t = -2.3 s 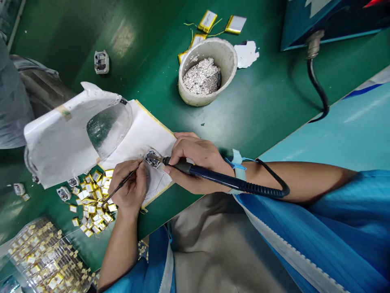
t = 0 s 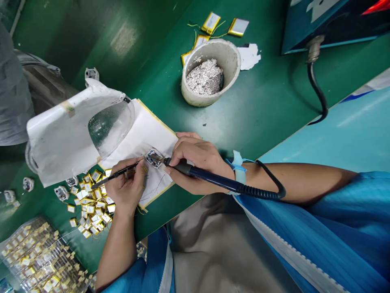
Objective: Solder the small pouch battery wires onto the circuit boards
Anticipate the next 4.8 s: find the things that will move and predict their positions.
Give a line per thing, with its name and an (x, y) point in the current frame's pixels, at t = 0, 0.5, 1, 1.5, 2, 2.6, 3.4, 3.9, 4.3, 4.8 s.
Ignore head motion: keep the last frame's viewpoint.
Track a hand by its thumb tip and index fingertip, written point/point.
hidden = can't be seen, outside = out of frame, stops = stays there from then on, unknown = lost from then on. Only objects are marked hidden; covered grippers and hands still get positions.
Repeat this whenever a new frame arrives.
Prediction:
soldering iron: (207, 176) (217, 167) (212, 170) (201, 162) (219, 164) (290, 132) (210, 167) (207, 172) stops
black tweezers: (116, 174) (134, 175) (59, 206) (21, 200) (154, 164) (182, 235) (142, 176) (143, 176) (144, 176) (153, 192)
white case with circuit board: (154, 159) (154, 159) (58, 200) (27, 178) stops
white case with circuit board: (92, 76) (92, 76) (39, 168) (18, 205) (148, 171) (153, 158) stops
yellow-edged pouch battery: (143, 171) (143, 171) (79, 175) (30, 178) stops
thin solder wire: hidden hidden hidden hidden hidden (122, 223) (143, 166) (142, 164) (143, 165) (151, 187)
left hand: (141, 161)/(136, 161) (141, 171)/(141, 163) (75, 196)/(63, 194) (26, 200)/(24, 198) (153, 166)/(149, 159) (175, 225)/(178, 222) (139, 173)/(140, 166) (139, 172)/(141, 166) (140, 172)/(141, 166) (152, 188)/(152, 182)
right hand: (167, 166)/(175, 168) (173, 158)/(184, 158) (170, 165)/(184, 161) (168, 166)/(184, 153) (176, 153)/(188, 152) (257, 118)/(281, 111) (166, 163)/(177, 163) (164, 163)/(174, 165) stops

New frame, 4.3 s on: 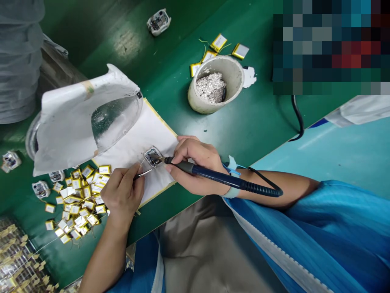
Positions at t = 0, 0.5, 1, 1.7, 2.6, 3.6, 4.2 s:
soldering iron: (210, 173) (212, 173) (221, 178) (213, 169) (213, 174) (213, 170) (211, 173)
black tweezers: (141, 175) (150, 192) (97, 170) (106, 174) (113, 172) (111, 177) (111, 164)
yellow-edged pouch battery: hidden hidden (132, 172) (132, 172) (142, 167) stops
thin solder wire: (141, 164) (149, 187) hidden hidden hidden hidden hidden
left hand: (137, 171)/(140, 164) (149, 188)/(150, 181) (105, 173)/(100, 173) (120, 168)/(123, 152) (140, 159)/(137, 157) (143, 165)/(139, 164) (139, 155)/(131, 154)

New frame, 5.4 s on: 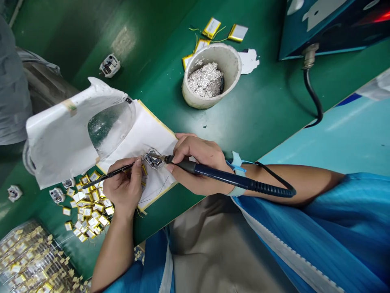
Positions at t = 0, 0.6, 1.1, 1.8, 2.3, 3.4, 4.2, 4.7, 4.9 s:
soldering iron: (211, 173) (206, 175) (220, 167) (212, 169) (208, 165) (227, 180) (207, 175) stops
black tweezers: (111, 174) (114, 172) (104, 185) (35, 206) (43, 157) (145, 193) (143, 176) stops
white case with circuit board: (153, 159) (153, 159) (153, 159) (39, 194) (1, 202) stops
white case with circuit board: (110, 66) (110, 66) (110, 66) (110, 66) (19, 170) (154, 159) stops
yellow-edged pouch battery: (144, 170) (146, 170) (11, 206) stops
thin solder wire: hidden hidden hidden hidden hidden (150, 188) (154, 169) stops
left hand: (138, 161)/(133, 160) (140, 160)/(135, 159) (118, 173)/(122, 167) (45, 198)/(34, 193) (45, 168)/(46, 154) (144, 190)/(150, 188) (142, 171)/(143, 169) stops
right hand: (168, 163)/(178, 165) (166, 165)/(174, 169) (174, 159)/(187, 159) (171, 162)/(182, 161) (169, 157)/(178, 155) (173, 170)/(184, 170) (167, 166)/(176, 169) stops

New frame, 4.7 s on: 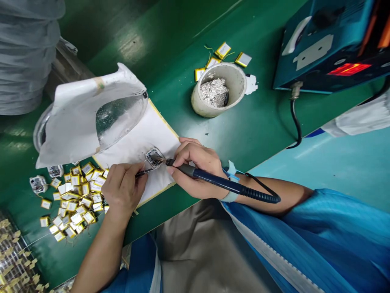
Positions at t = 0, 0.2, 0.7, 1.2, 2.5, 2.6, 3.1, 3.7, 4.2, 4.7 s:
soldering iron: (208, 177) (208, 177) (219, 180) (223, 177) (209, 178) (208, 178) (212, 177) (210, 179) (212, 177) (215, 175)
black tweezers: (143, 173) (142, 174) (123, 174) (123, 178) (119, 172) (118, 172) (120, 175) (119, 174) (120, 172) (115, 172)
yellow-edged pouch battery: (130, 188) (130, 188) (130, 188) (141, 184) hidden hidden hidden hidden hidden hidden
thin solder wire: (154, 168) (153, 170) (153, 207) stops
left hand: (142, 168)/(143, 166) (143, 170)/(143, 167) (125, 176)/(125, 166) (136, 171)/(132, 162) (142, 160)/(141, 157) (142, 160)/(141, 157) (146, 162)/(141, 159) (142, 160)/(140, 158) (143, 160)/(142, 157) (140, 160)/(133, 160)
right hand: (169, 166)/(178, 168) (169, 166)/(178, 169) (175, 167)/(188, 169) (180, 164)/(191, 165) (172, 166)/(180, 169) (172, 166)/(180, 168) (173, 163)/(184, 167) (173, 165)/(180, 168) (173, 164)/(182, 168) (174, 162)/(185, 166)

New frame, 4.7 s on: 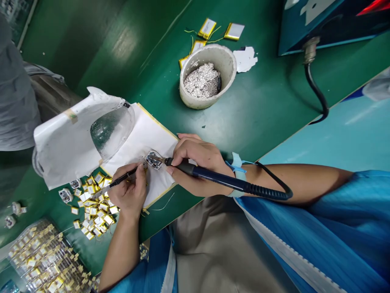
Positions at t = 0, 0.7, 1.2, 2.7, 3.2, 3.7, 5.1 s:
soldering iron: (210, 174) (207, 177) (208, 175) (209, 174) (237, 180) (284, 165) (202, 179)
black tweezers: (119, 180) (122, 179) (122, 178) (55, 160) (151, 159) (153, 218) (141, 179)
white case with circuit board: hidden hidden hidden (58, 163) (153, 164) (153, 159) (153, 159)
thin solder wire: (161, 208) (161, 208) (161, 208) (161, 208) (156, 193) (152, 178) (142, 166)
left hand: (140, 165)/(135, 166) (143, 163)/(139, 163) (143, 162)/(140, 162) (64, 165)/(54, 153) (161, 162)/(143, 154) (149, 206)/(156, 202) (136, 174)/(139, 168)
right hand: (168, 165)/(178, 168) (167, 167)/(176, 170) (168, 166)/(176, 168) (166, 163)/(174, 162) (180, 167)/(193, 166) (223, 145)/(238, 138) (163, 169)/(171, 171)

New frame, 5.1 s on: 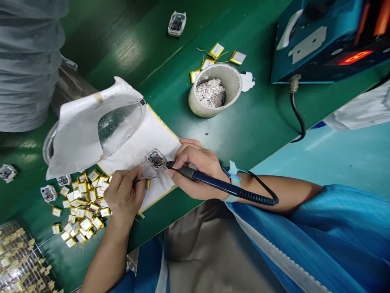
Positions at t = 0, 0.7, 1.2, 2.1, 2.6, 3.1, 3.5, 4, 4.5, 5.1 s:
soldering iron: (208, 180) (219, 176) (223, 178) (214, 176) (215, 176) (211, 179) (210, 180) (213, 179) (209, 180) (215, 176)
black tweezers: (141, 179) (139, 198) (145, 189) (110, 178) (125, 177) (122, 178) (122, 177) (119, 177) (122, 178) (123, 179)
yellow-edged pouch battery: (147, 184) (147, 184) (143, 184) (142, 173) (146, 170) stops
thin solder wire: (143, 165) (162, 220) hidden hidden hidden hidden hidden hidden hidden hidden
left hand: (137, 173)/(141, 167) (145, 197)/(152, 187) (141, 187)/(147, 181) (133, 165)/(126, 163) (144, 166)/(141, 165) (144, 163)/(141, 161) (144, 163)/(140, 162) (141, 163)/(137, 162) (145, 163)/(141, 161) (145, 168)/(142, 166)
right hand: (169, 169)/(179, 171) (177, 165)/(190, 166) (180, 166)/(193, 167) (173, 166)/(183, 168) (174, 165)/(185, 168) (173, 168)/(182, 169) (173, 167)/(181, 170) (173, 167)/(183, 169) (172, 168)/(181, 170) (174, 165)/(186, 167)

